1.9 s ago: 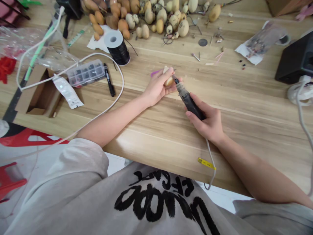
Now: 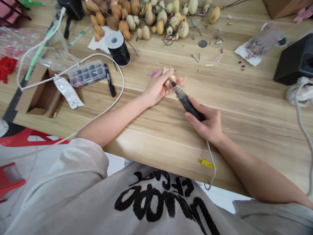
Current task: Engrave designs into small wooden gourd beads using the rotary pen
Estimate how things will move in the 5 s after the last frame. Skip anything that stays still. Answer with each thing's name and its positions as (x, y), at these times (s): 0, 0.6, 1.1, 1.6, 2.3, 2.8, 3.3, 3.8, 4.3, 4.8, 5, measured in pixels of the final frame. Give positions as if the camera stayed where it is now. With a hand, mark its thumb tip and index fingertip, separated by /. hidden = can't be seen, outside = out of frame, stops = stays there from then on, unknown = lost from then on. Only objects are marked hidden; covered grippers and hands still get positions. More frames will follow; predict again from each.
left hand: (173, 66)/(175, 72) (172, 66)/(175, 71) (173, 66)/(174, 71) (173, 67)/(174, 70) (172, 62)/(175, 70) (170, 62)/(174, 70) stops

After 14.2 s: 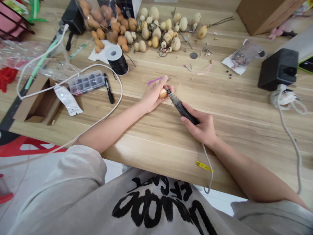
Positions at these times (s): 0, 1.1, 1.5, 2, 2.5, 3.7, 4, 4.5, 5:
small tan gourd bead: (163, 93) (161, 94) (162, 92) (164, 90) (165, 89) (166, 87) (166, 87) (164, 89) (164, 89)
left hand: (166, 71)/(168, 83) (162, 70)/(165, 84) (165, 69)/(166, 82) (168, 73)/(167, 84) (170, 77)/(169, 81) (169, 75)/(169, 81) stops

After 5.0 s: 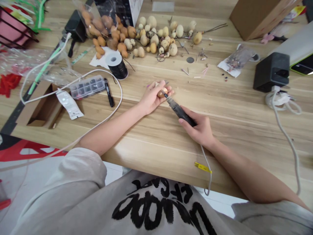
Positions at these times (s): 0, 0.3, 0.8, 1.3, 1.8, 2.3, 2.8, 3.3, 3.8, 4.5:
black corded rotary pen: (179, 112) (180, 112) (179, 112) (181, 110) (181, 110) (177, 113) (179, 112) (180, 111) (179, 112) (186, 105)
right hand: (180, 120)/(178, 107) (180, 119)/(178, 107) (180, 120)/(177, 107) (181, 120)/(179, 105) (181, 119)/(180, 105) (179, 121)/(176, 108) (179, 121)/(177, 107) (179, 120)/(177, 107) (180, 120)/(177, 107) (184, 113)/(184, 100)

